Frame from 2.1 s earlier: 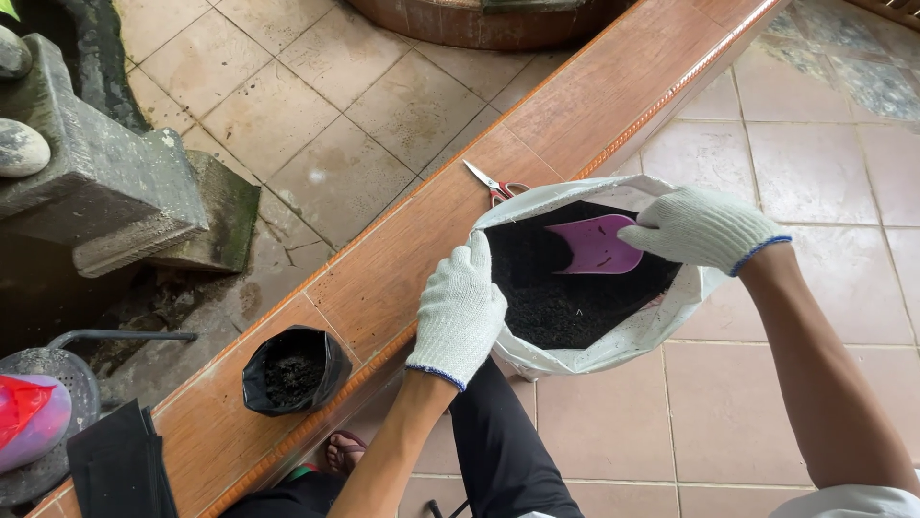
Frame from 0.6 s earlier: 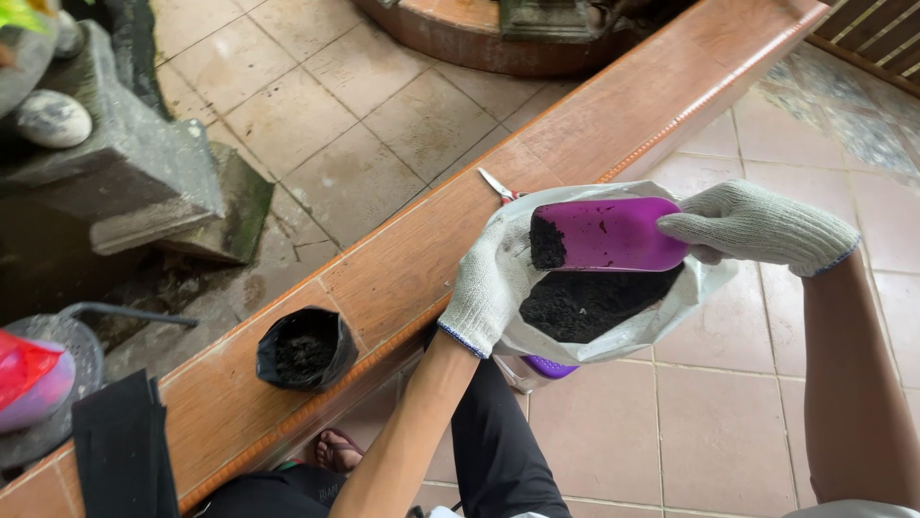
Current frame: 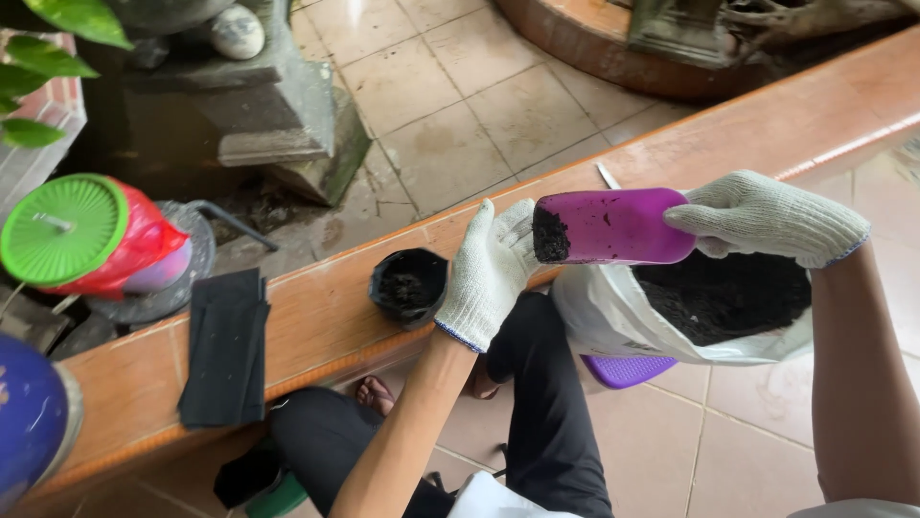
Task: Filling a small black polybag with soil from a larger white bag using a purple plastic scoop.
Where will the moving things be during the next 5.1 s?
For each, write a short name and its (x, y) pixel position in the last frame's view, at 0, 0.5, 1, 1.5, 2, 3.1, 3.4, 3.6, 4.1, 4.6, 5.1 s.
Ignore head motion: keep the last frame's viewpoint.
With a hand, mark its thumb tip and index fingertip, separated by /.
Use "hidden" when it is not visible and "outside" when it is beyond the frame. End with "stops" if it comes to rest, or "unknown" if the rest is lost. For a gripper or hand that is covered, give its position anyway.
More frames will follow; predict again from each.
purple plastic scoop: (615, 227) (469, 254) (438, 259) (430, 269) (420, 276) (424, 265) (431, 258) (448, 255) (525, 242) (737, 267) (805, 289)
left hand: (487, 201)/(531, 200) (330, 246)/(385, 226) (285, 269)/(329, 244) (283, 270)/(327, 244) (293, 270)/(334, 245) (315, 267)/(345, 246) (309, 270)/(337, 246) (323, 260)/(342, 237) (417, 225)/(440, 194) (652, 218)/(656, 202) (733, 223)/(722, 211)
right hand: (663, 219)/(724, 237) (531, 237)/(502, 248) (468, 247)/(504, 262) (451, 252)/(477, 263) (433, 261)/(463, 265) (458, 270)/(481, 263) (467, 260)/(488, 254) (488, 251)/(522, 264) (580, 253)/(587, 277) (805, 300)/(789, 321) (857, 311)/(869, 349)

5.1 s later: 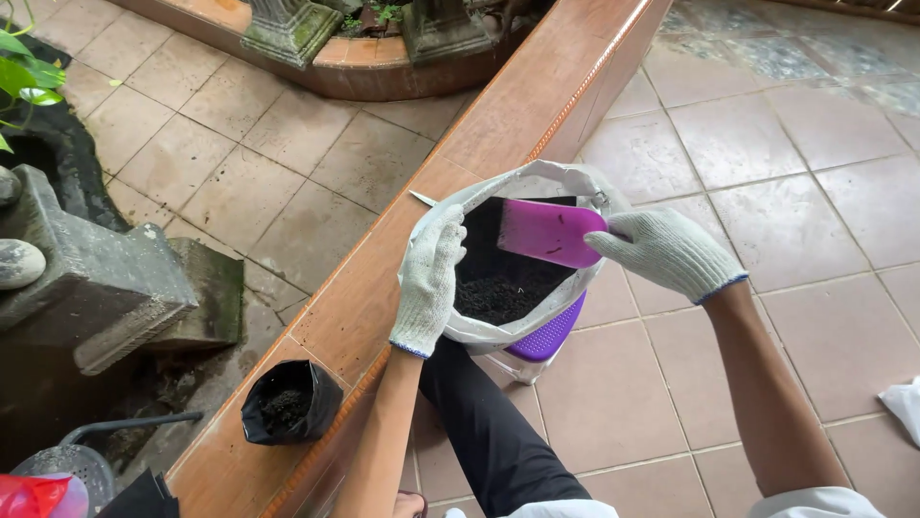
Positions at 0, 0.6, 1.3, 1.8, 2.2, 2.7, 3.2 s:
purple plastic scoop: (553, 233) (524, 231) (502, 227) (493, 241) (476, 251) (485, 257) (473, 252)
left hand: (455, 223)/(458, 209) (451, 221)/(461, 211) (445, 219)/(459, 217) (438, 223)/(453, 218) (424, 224)/(441, 218) stops
right hand: (589, 233)/(622, 252) (543, 227)/(566, 236) (519, 229)/(538, 230) (505, 241)/(531, 244) (488, 248)/(518, 254) (500, 252)/(523, 257) (489, 247)/(516, 254)

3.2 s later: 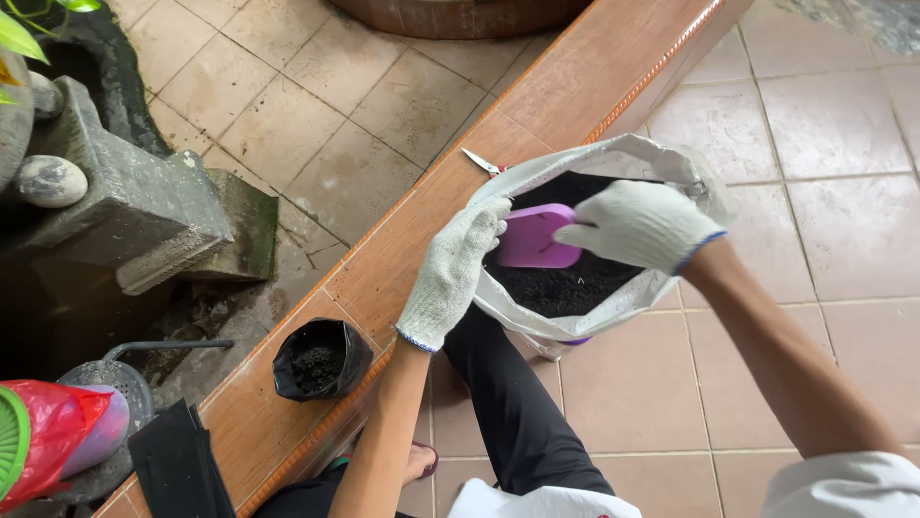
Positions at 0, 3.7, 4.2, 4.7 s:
purple plastic scoop: (538, 236) (572, 205) (567, 206) (562, 219)
right hand: (559, 233)/(587, 243) (594, 234)/(618, 218) (596, 236)/(622, 238) (591, 226)/(618, 225)

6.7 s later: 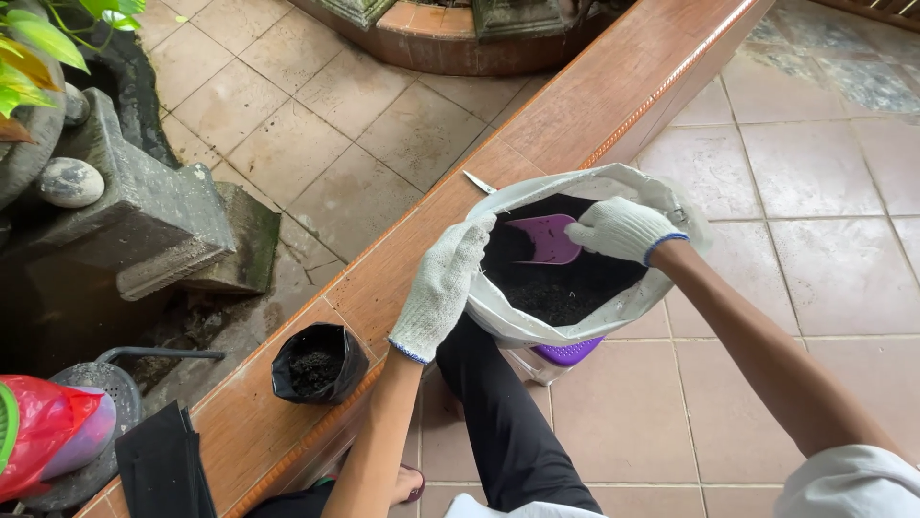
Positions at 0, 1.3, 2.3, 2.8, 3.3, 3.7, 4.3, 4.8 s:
purple plastic scoop: (545, 239) (563, 240) (578, 238) (562, 230) (441, 259) (322, 306) (319, 333) (294, 354)
left hand: (486, 218)/(493, 215) (467, 222)/(483, 220) (468, 224)/(485, 219) (453, 224)/(490, 206) (346, 273)/(386, 252) (221, 347)/(267, 313) (155, 434)/(206, 385) (270, 394)/(282, 374)
right hand: (566, 227)/(588, 249) (587, 226)/(613, 245) (620, 226)/(662, 244) (603, 216)/(658, 229) (474, 236)/(523, 241) (347, 282)/(390, 279) (332, 308)/(365, 309) (317, 352)/(335, 327)

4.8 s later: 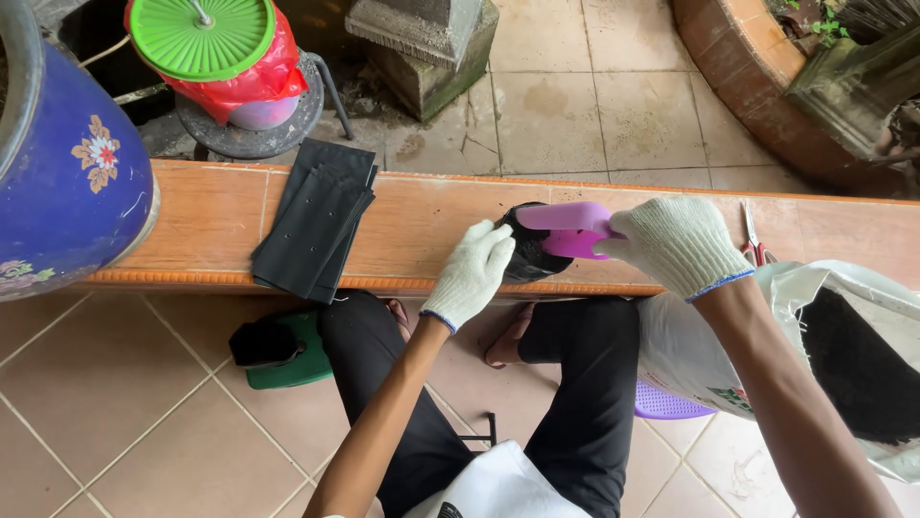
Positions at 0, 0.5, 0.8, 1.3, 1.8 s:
purple plastic scoop: (569, 229) (568, 227) (571, 231) (570, 231) (554, 246)
left hand: (512, 238)/(511, 227) (511, 228)/(487, 211) (519, 234)/(497, 223) (514, 239)/(502, 238) (504, 228)/(502, 224)
right hand: (601, 249)/(626, 242) (607, 246)/(631, 242) (607, 240)/(627, 251) (610, 247)/(611, 241) (613, 247)/(604, 248)

